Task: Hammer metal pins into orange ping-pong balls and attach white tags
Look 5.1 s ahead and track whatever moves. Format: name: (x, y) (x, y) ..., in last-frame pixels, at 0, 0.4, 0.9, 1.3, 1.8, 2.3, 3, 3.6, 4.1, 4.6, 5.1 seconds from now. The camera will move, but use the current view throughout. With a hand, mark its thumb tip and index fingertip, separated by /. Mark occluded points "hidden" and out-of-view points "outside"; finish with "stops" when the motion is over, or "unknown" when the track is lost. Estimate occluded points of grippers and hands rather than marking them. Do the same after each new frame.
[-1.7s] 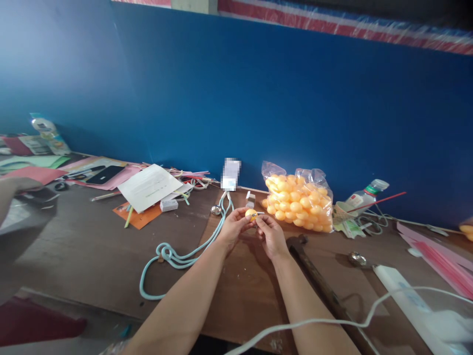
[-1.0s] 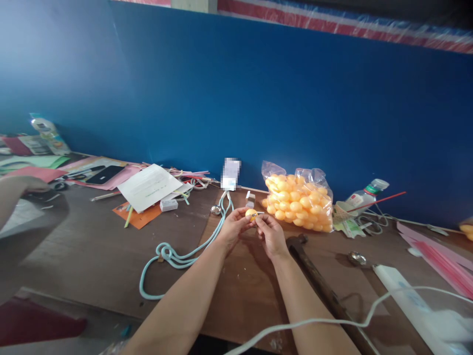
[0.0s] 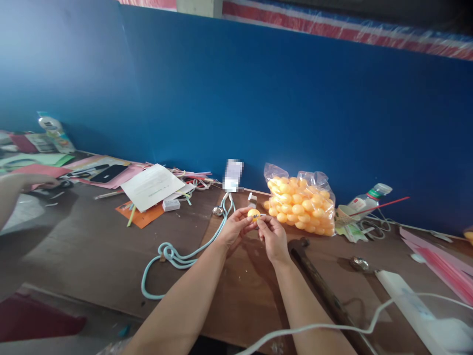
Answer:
left hand: (253, 218)/(252, 209) (253, 218)/(252, 209) (254, 218)/(252, 210) (254, 218)/(252, 210) (255, 219)/(253, 210) (252, 217)/(253, 211) (252, 215)/(252, 214) (251, 213)/(251, 214) (249, 212)/(249, 212) (245, 209)/(245, 209) (240, 205)/(246, 209)
right hand: (259, 219)/(258, 220) (259, 219)/(259, 220) (259, 220)/(259, 221) (259, 220)/(259, 220) (259, 220)/(262, 222) (264, 218)/(260, 219) (264, 218)/(263, 220) (266, 217)/(265, 220) (270, 216)/(268, 219) (254, 218)/(253, 221) (254, 220)/(252, 222)

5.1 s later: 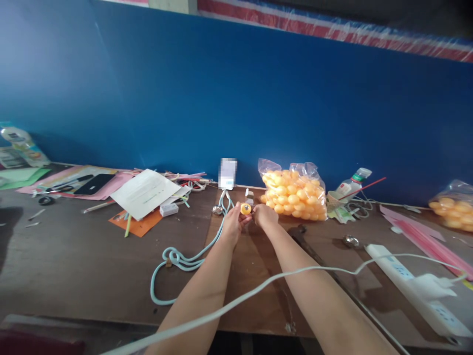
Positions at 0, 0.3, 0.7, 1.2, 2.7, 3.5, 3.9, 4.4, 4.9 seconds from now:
orange ping-pong ball: (245, 209) (246, 210) (246, 212) (246, 212) (246, 228) (246, 214) (248, 213) stops
left hand: (239, 202)/(245, 205) (239, 202)/(245, 204) (240, 202)/(246, 205) (241, 202)/(245, 206) (253, 216)/(252, 216) (243, 208)/(249, 210) (244, 205)/(249, 211) (247, 207)/(250, 210) (250, 210)/(252, 209)

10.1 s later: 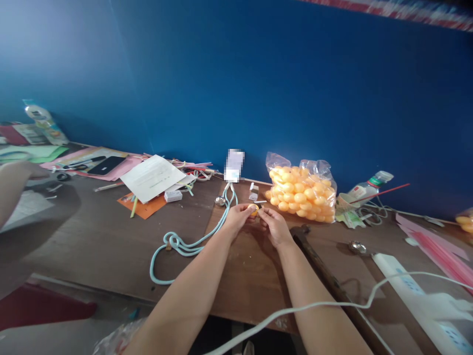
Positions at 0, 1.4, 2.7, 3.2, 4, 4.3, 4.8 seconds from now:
claw hammer: (324, 273) (324, 273) (324, 273) (324, 273) (292, 261) (280, 254) (285, 251)
left hand: (259, 205)/(257, 208) (258, 207)/(257, 209) (259, 208)/(259, 209) (249, 200)/(253, 206) (253, 205)/(254, 206) stops
right hand: (259, 210)/(260, 214) (257, 211)/(261, 215) (257, 210)/(260, 214) (296, 220)/(299, 218) (286, 242)/(280, 247) (273, 238)/(273, 247) (276, 235)/(273, 242)

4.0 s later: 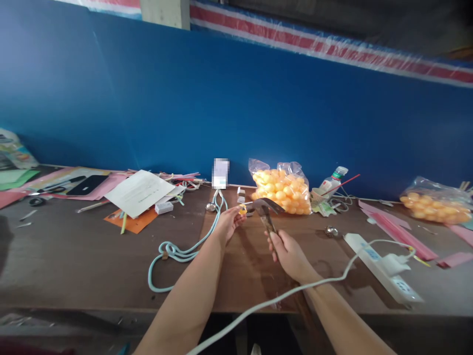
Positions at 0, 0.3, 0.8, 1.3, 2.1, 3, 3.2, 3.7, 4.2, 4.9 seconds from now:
orange ping-pong ball: (242, 210) (240, 210) (241, 208) (240, 209) (233, 205) stops
claw hammer: (278, 247) (268, 242) (272, 239) (269, 242) (293, 247) (301, 244) stops
left hand: (241, 206)/(242, 207) (240, 205)/(241, 206) (241, 204)/(241, 206) (239, 205)/(240, 206) (233, 202)/(233, 203) (233, 202)/(232, 202) (233, 201)/(233, 202) (234, 201)/(233, 202) (230, 201)/(230, 201) (230, 201)/(230, 201)
right hand: (272, 233)/(268, 239) (261, 231)/(262, 240) (263, 227)/(262, 235) (263, 228)/(261, 236) (288, 242)/(288, 240) (250, 210)/(248, 211) stops

